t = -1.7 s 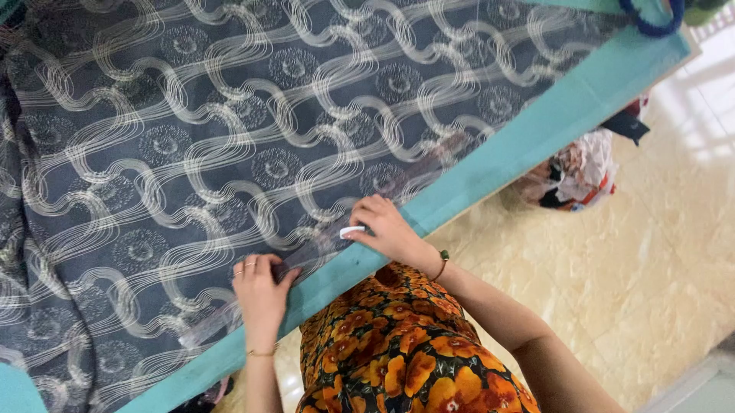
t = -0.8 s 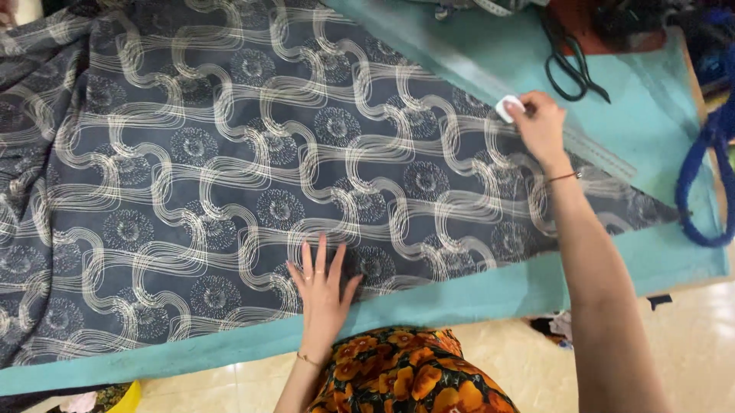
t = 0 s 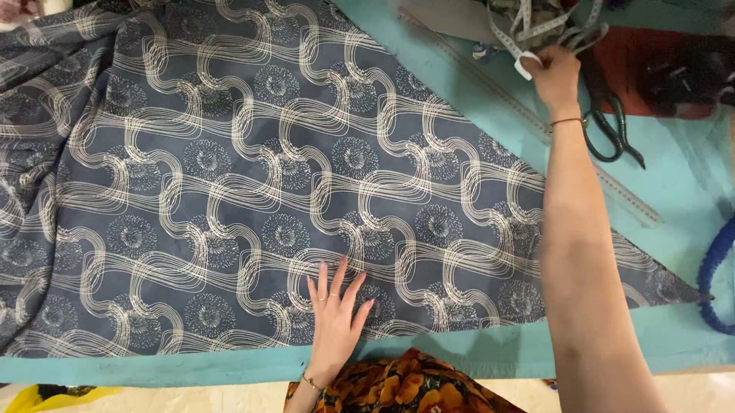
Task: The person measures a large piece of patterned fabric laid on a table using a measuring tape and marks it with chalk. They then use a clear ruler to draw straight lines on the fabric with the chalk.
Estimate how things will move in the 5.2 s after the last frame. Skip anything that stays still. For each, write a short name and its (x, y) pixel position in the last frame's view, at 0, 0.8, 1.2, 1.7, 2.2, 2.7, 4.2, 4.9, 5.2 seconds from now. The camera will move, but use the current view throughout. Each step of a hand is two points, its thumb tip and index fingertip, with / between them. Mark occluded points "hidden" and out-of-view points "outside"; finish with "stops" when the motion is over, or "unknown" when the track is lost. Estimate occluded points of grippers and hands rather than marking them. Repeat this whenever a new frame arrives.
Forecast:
white tailor's chalk: (526, 64) (324, 320) (362, 316) (318, 349) (392, 339) (447, 319) (495, 306) (508, 289) (511, 290)
white measuring tape: (540, 25) (356, 240) (295, 251) (179, 237) (176, 242) (187, 237) (199, 214) (178, 216) (172, 218)
left hand: (372, 301)/(365, 274) (305, 262)/(313, 249) (231, 248)/(225, 238) (209, 267)/(204, 259) (383, 304)/(400, 302) (387, 322)/(390, 317) (412, 280)/(409, 275) stops
right hand: (523, 62)/(537, 62) (318, 325)/(327, 317) (357, 318)/(363, 315) (315, 351)/(320, 344) (393, 339)/(386, 338) (458, 310)/(440, 312) (492, 305)/(498, 305) (491, 278)/(503, 284) (496, 277)/(507, 284)

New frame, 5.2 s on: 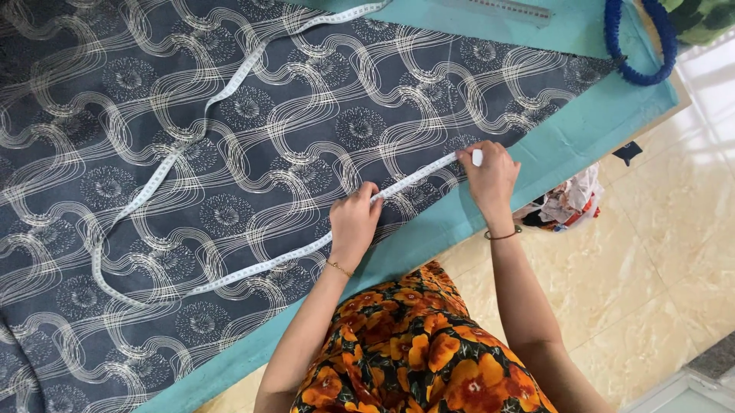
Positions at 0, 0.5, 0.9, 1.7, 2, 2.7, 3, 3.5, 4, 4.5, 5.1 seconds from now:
white tailor's chalk: (477, 157) (489, 146) (481, 132) (453, 163) (447, 164) (454, 147) (476, 135) (509, 127) (520, 116) (510, 105) (481, 140)
white measuring tape: (99, 247) (106, 250) (106, 245) (102, 258) (103, 259) (112, 278) (135, 267) (127, 276) (118, 288) (118, 294) (100, 303)
left hand: (380, 195)/(375, 194) (380, 196)/(375, 188) (347, 198)/(344, 203) (313, 193)/(305, 195) (315, 189)/(307, 192) (302, 199)/(293, 203) (215, 245)/(212, 248) (145, 271)/(130, 277) (132, 291)/(106, 295) (231, 264)/(192, 253) (205, 270)/(174, 262)
right hand: (458, 153)/(471, 154) (468, 145)/(479, 146) (464, 128)/(472, 130) (449, 153)/(450, 129) (447, 156)/(452, 130) (458, 146)/(455, 122) (468, 136)/(472, 120) (496, 126)/(500, 114) (504, 117)/(508, 107) (495, 105)/(501, 99) (480, 135)/(484, 107)

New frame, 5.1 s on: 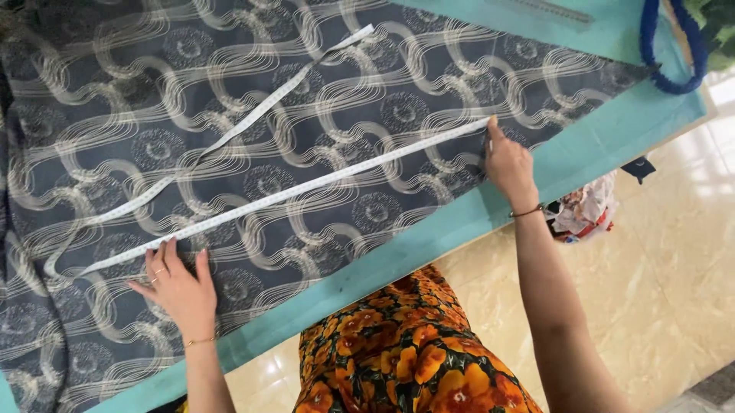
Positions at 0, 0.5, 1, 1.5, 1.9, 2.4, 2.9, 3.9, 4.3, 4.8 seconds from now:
white tailor's chalk: (490, 146) (366, 181) (219, 222) (118, 263) (121, 268) (123, 244) (125, 218) (389, 154) (507, 131) (483, 132)
white measuring tape: (92, 267) (37, 307) (73, 292) (64, 308) (56, 305) (53, 302) (45, 306) (94, 254) (102, 250) (92, 252)
left hand: (204, 249)/(172, 237) (174, 277)/(147, 265) (200, 271)/(168, 260) (190, 280)/(153, 271) (188, 276)/(149, 266) (190, 275)/(147, 266) (185, 276)/(140, 268) (108, 256)/(92, 252) (127, 249)/(105, 246) (105, 256)/(85, 263)
right hand: (490, 140)/(495, 114) (437, 131)/(441, 127) (209, 230)/(214, 225) (118, 273)/(117, 267) (121, 274)/(124, 270) (111, 281)/(114, 275) (119, 224)/(122, 220) (384, 141)/(382, 144) (497, 124)/(492, 125) (460, 132)/(477, 130)

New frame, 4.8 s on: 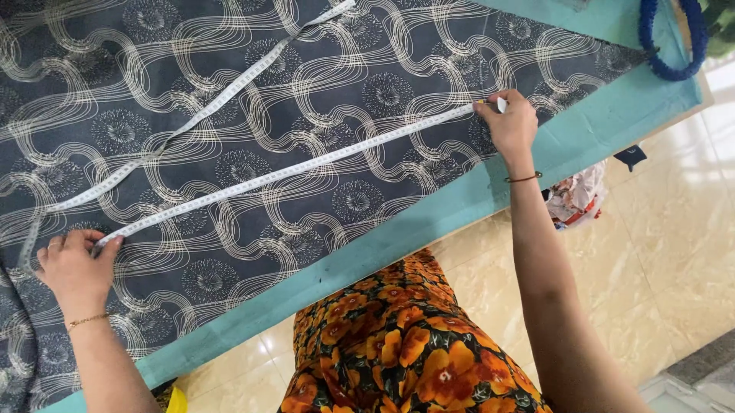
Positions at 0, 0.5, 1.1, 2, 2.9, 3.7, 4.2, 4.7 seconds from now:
white tailor's chalk: (501, 104) (520, 117) (499, 152) (481, 166) (504, 168) (510, 143) (521, 134) (512, 113)
white measuring tape: (103, 241) (91, 288) (138, 307) (136, 307) (128, 301) (169, 309) (153, 318) (155, 311)
left hand: (118, 245)/(99, 251) (108, 288)/(100, 291) (149, 304)/(143, 312) (151, 303)/(138, 309) (160, 290)/(139, 293) (171, 312)/(150, 315) (190, 319)/(189, 302) (206, 313)/(203, 293)
right hand: (476, 105)/(495, 102) (496, 122)/(499, 125) (487, 142)/(488, 128) (471, 156)/(488, 130) (488, 161)/(502, 139) (496, 143)/(505, 124) (501, 132)/(508, 116) (498, 120)/(513, 105)

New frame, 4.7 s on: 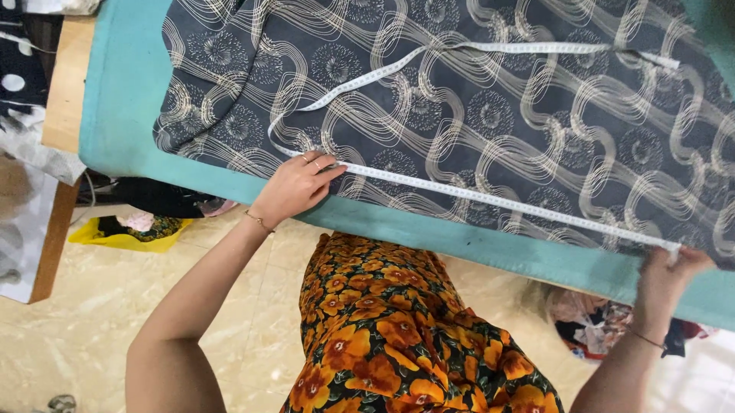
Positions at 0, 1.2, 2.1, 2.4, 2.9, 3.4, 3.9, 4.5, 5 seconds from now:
white tailor's chalk: (673, 256) (365, 172) (357, 183) (420, 213) (495, 276) (610, 279) (626, 276) (613, 242) (698, 234)
white measuring tape: (278, 143) (276, 137) (279, 135) (278, 133) (331, 104) (307, 85) (263, 41) (307, 91) (328, 78)
left hand: (328, 183)/(343, 168) (323, 181)/(345, 165) (331, 179)/(348, 164) (329, 179)/(349, 165) (354, 140)/(357, 128) (312, 91)/(301, 79) (380, 68)/(381, 47) (526, 234)/(554, 199) (324, 79)/(314, 81)
right hand: (656, 250)/(679, 251) (359, 170)/(366, 162) (356, 185)/(358, 172) (424, 213)/(423, 203) (505, 261)/(494, 263) (610, 264)/(613, 268) (608, 259)/(622, 269) (577, 229)/(587, 224) (690, 221)/(683, 220)

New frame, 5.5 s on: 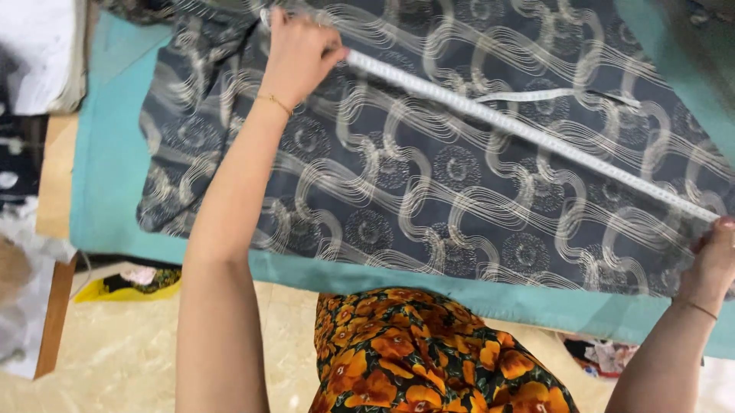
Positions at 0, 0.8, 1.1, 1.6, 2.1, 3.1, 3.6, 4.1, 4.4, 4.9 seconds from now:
white tailor's chalk: (711, 233) (714, 248) (700, 254) (685, 264) (638, 259) (647, 253) (652, 242) (666, 233) (685, 232) (437, 73)
white measuring tape: (350, 56) (349, 39) (359, 58) (348, 68) (383, 79) (372, 63) (367, 52) (340, 42) (334, 44) (326, 42)
left hand: (347, 52)/(334, 53) (356, 44)/(345, 30) (364, 65)/(349, 59) (361, 75)/(344, 71) (353, 77)/(337, 71) (368, 72)/(347, 65) (363, 65)/(352, 49) (362, 79)/(357, 54) (361, 85)/(355, 56) (360, 89)/(357, 59)
right hand: (718, 230)/(710, 230) (697, 232)/(694, 232) (690, 239)/(691, 242) (688, 254)/(692, 250) (642, 253)/(665, 245) (648, 245)/(682, 241) (651, 234)/(689, 226) (660, 224)/(679, 222) (666, 223)/(701, 218) (423, 76)/(426, 64)

